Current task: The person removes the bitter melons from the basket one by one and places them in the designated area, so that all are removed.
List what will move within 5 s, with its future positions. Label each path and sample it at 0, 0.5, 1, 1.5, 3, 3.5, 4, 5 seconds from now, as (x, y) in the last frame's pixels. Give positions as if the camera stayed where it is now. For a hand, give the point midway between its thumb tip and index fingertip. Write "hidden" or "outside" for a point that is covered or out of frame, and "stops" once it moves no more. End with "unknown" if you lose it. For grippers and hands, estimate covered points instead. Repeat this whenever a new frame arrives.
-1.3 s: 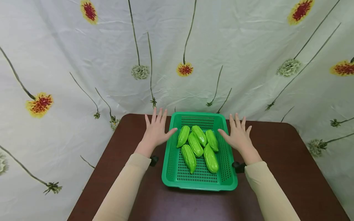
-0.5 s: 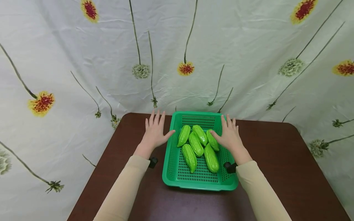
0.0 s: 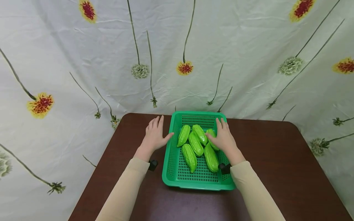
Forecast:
green bitter melon: (212, 139) (212, 139) (212, 139) (210, 136) (213, 129) (226, 123) (240, 130) (240, 145)
left hand: (161, 124) (161, 130) (163, 134) (164, 136) stops
right hand: (205, 125) (203, 128) (203, 132) (204, 134) (207, 128) (222, 121) (236, 127) (235, 143)

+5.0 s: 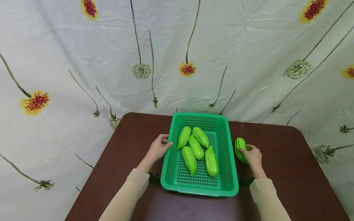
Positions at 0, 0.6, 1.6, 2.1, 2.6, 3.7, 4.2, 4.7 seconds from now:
right hand: (236, 147) (236, 146) (234, 132) (222, 123) (206, 124) (197, 136) stops

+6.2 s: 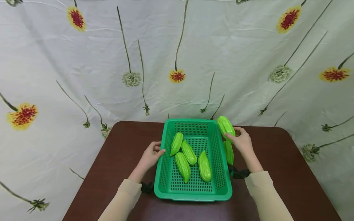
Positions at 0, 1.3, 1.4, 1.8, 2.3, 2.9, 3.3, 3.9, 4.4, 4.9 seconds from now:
green bitter melon: (226, 128) (241, 149) (240, 150) (239, 152) stops
right hand: (222, 130) (237, 151) (236, 152) (235, 154) (235, 155) (237, 151) (236, 139) (222, 127) (203, 128) (188, 134)

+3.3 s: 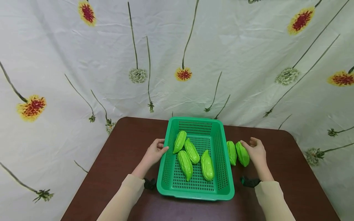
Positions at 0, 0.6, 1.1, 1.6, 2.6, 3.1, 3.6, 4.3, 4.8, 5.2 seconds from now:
green bitter melon: (192, 151) (192, 151) (192, 151) (192, 151) (192, 151) (192, 151) (191, 151) (191, 150) (192, 144) (195, 138)
right hand: (240, 139) (227, 127) (207, 128) (192, 133) (182, 141) (182, 144) (183, 145) (182, 145) (183, 138) (187, 132)

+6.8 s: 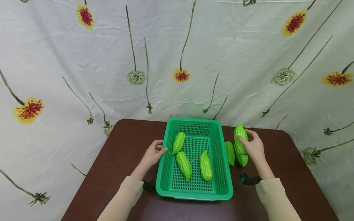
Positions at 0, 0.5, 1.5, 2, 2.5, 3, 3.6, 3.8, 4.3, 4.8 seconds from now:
green bitter melon: (241, 139) (251, 148) (253, 158) stops
right hand: (234, 132) (245, 142) (247, 152) (245, 154) (247, 152) (246, 139) (231, 133) (223, 133) (207, 139) (199, 143)

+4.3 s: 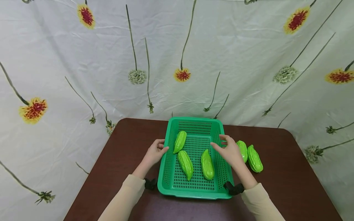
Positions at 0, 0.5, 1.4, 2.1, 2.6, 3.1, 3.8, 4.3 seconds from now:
green bitter melon: (207, 165) (207, 165) (207, 165) (208, 165) (207, 159) (213, 148) (231, 147) (243, 155)
right hand: (208, 138) (200, 142) (199, 153) (200, 158) (199, 152) (205, 143) (223, 141) (235, 148)

